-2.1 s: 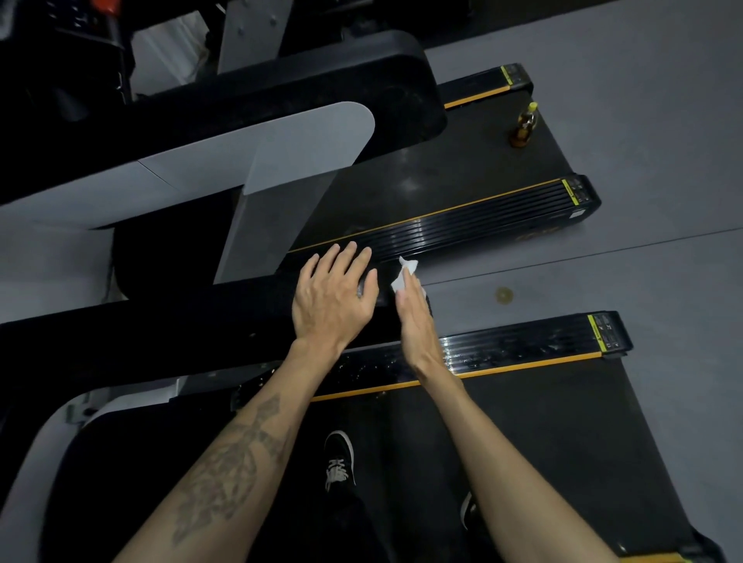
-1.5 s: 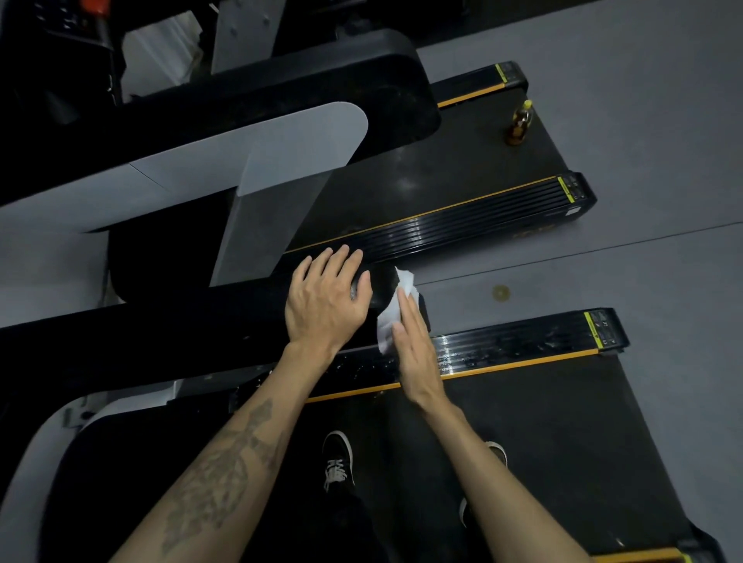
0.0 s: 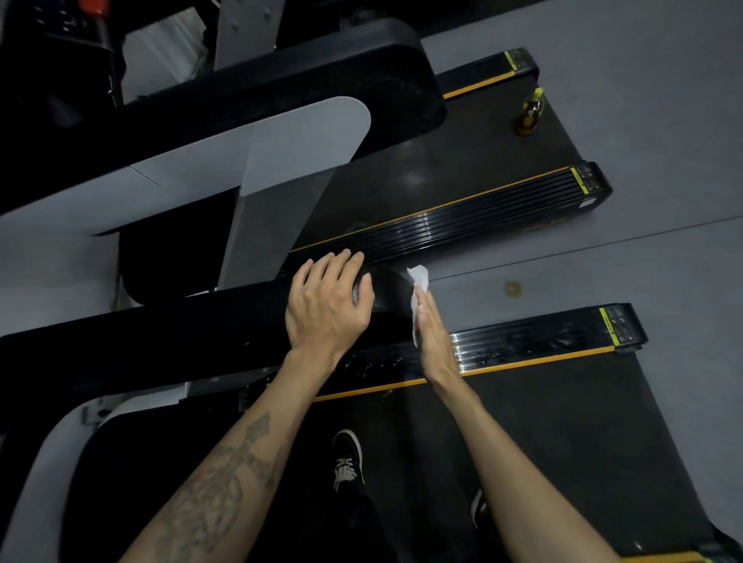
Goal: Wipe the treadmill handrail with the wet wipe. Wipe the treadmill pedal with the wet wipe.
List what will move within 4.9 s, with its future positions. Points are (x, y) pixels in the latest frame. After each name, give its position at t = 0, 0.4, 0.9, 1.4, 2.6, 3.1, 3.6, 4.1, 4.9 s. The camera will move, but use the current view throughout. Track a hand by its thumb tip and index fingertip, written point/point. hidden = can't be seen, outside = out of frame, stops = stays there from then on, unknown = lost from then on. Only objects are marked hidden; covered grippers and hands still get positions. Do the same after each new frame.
white wet wipe: (417, 293) (398, 289) (401, 280) (402, 281) (357, 306) (357, 311) (366, 327) (372, 332) (369, 338)
left hand: (359, 276)/(351, 255) (359, 275)/(351, 256) (358, 275)/(350, 256) (359, 275)/(351, 253) (372, 343)/(364, 325) (362, 328)/(342, 327) (352, 332)/(341, 335) (375, 329)/(343, 340) (375, 327)/(347, 332)
right hand: (423, 303)/(420, 284) (411, 267)/(386, 272) (402, 268)/(385, 273) (410, 298)/(404, 283) (391, 359)/(351, 323) (356, 308)/(326, 290) (355, 307)/(353, 317) (317, 305)/(292, 309) (316, 329)/(268, 334)

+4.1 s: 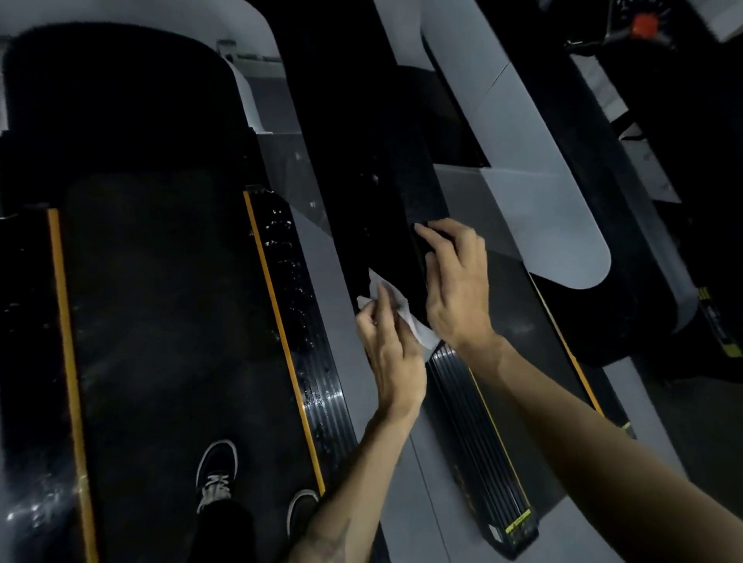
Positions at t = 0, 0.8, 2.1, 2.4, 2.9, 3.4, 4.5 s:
left hand: (402, 316)/(385, 283) (408, 315)/(395, 286) (418, 324)/(412, 303) (417, 313)/(414, 295) (421, 320)/(406, 291) (426, 312)/(405, 282) (412, 320)/(409, 305)
right hand: (435, 250)/(426, 225) (409, 252)/(398, 203) (412, 258)/(391, 221) (414, 257)/(392, 221) (414, 258)/(395, 217) (412, 259)/(388, 233) (414, 259)/(390, 225)

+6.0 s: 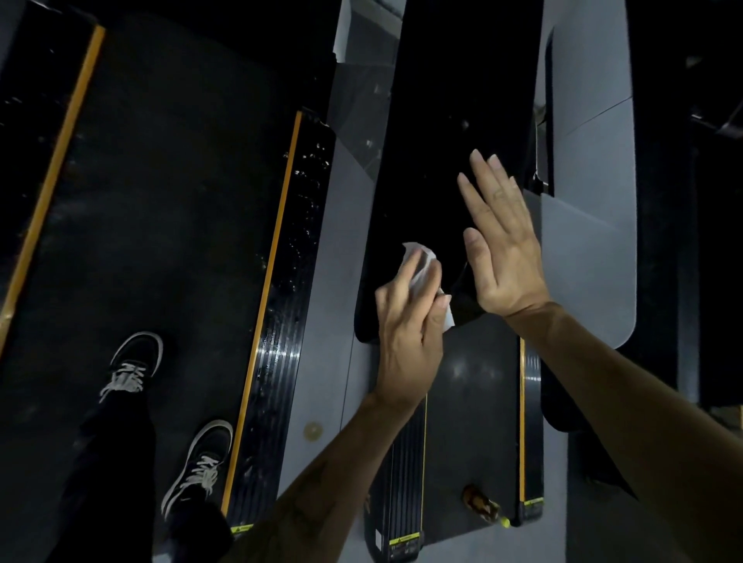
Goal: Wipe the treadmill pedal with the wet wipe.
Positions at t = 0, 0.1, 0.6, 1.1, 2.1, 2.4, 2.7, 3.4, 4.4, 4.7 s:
white wet wipe: (424, 280) (424, 283) (416, 302) (411, 313) (413, 310) (402, 290) (413, 289) (399, 304) (400, 287) (397, 302)
left hand: (440, 295)/(434, 261) (439, 293)/(431, 265) (442, 325)/(433, 286) (442, 331)/(419, 288) (445, 329)/(418, 283) (434, 301)/(412, 264) (441, 303)/(425, 262) (411, 306)/(405, 271) (415, 291)/(408, 254) (410, 303)/(405, 269)
right hand: (471, 224)/(468, 176) (470, 224)/(467, 176) (471, 223)/(468, 177) (470, 224)/(467, 176) (471, 225)/(468, 176) (470, 225)/(467, 177) (459, 213)/(476, 167) (458, 240)/(450, 205) (460, 243)/(453, 230) (458, 245)/(450, 234)

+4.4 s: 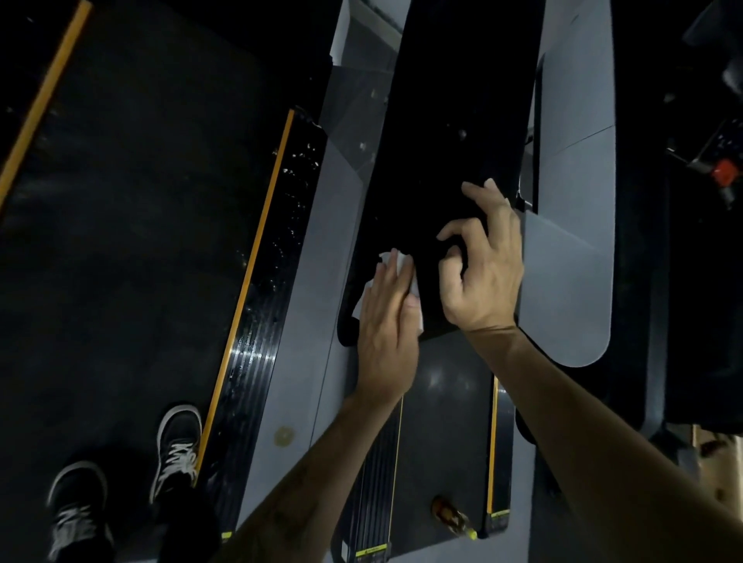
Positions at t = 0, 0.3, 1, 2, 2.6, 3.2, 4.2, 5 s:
white wet wipe: (389, 290) (385, 305) (383, 297) (389, 293) (362, 293) (344, 306) (363, 279) (376, 230)
left hand: (404, 295)/(399, 258) (398, 307)/(394, 272) (400, 304)/(396, 267) (400, 294)/(394, 260) (375, 292)/(365, 264) (364, 314)/(352, 289) (379, 280)/(368, 254) (392, 226)/(372, 211)

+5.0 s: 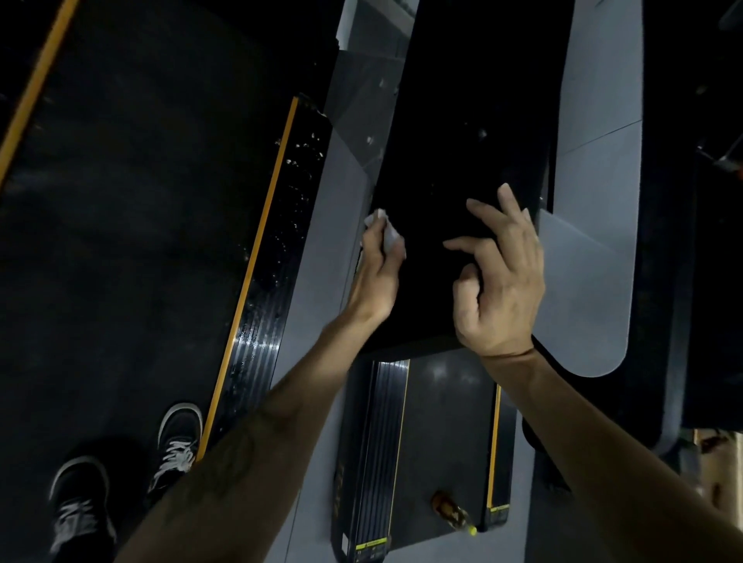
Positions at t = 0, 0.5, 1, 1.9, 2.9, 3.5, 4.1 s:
white wet wipe: (384, 234) (390, 237) (401, 256) (405, 224) (432, 198) (454, 181) (449, 158)
left hand: (401, 233)/(380, 213) (404, 241)/(393, 214) (408, 253)/(402, 226) (417, 226)/(406, 191) (457, 211)/(452, 170) (473, 201)/(475, 156) (478, 170)/(476, 127)
right hand: (466, 266)/(452, 243) (467, 266)/(449, 246) (467, 266)/(451, 244) (470, 265)/(458, 224) (474, 263)/(478, 199) (495, 244)/(509, 196) (513, 195)/(516, 152)

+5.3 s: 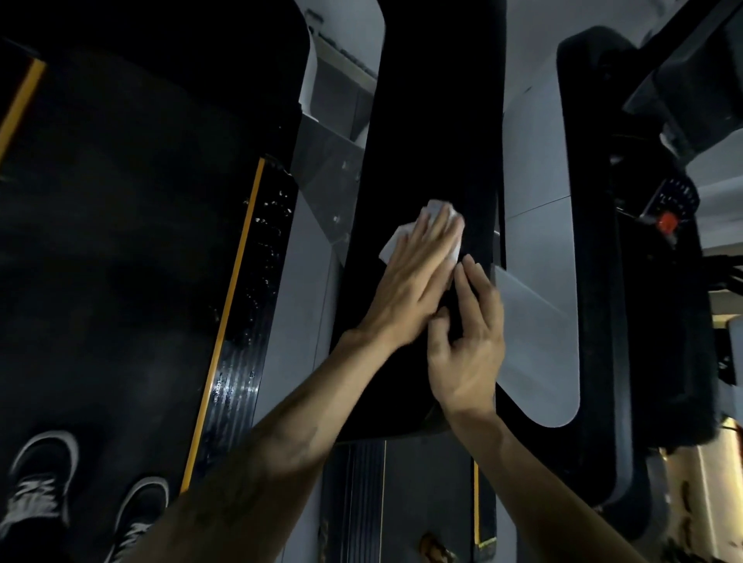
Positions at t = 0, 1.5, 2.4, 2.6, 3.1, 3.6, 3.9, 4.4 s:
white wet wipe: (424, 236) (396, 281) (373, 281) (375, 304) (377, 279) (380, 277) (372, 278) (360, 273)
left hand: (443, 258)/(445, 220) (417, 307)/(412, 268) (395, 283)/(380, 252) (396, 314)/(383, 277) (400, 284)/(388, 254) (399, 286)/(391, 251) (390, 278)/(375, 252) (373, 276)/(362, 253)
right hand: (446, 307)/(461, 264) (450, 307)/(463, 264) (444, 308)/(463, 261) (431, 304)/(460, 249) (445, 225)/(479, 184) stops

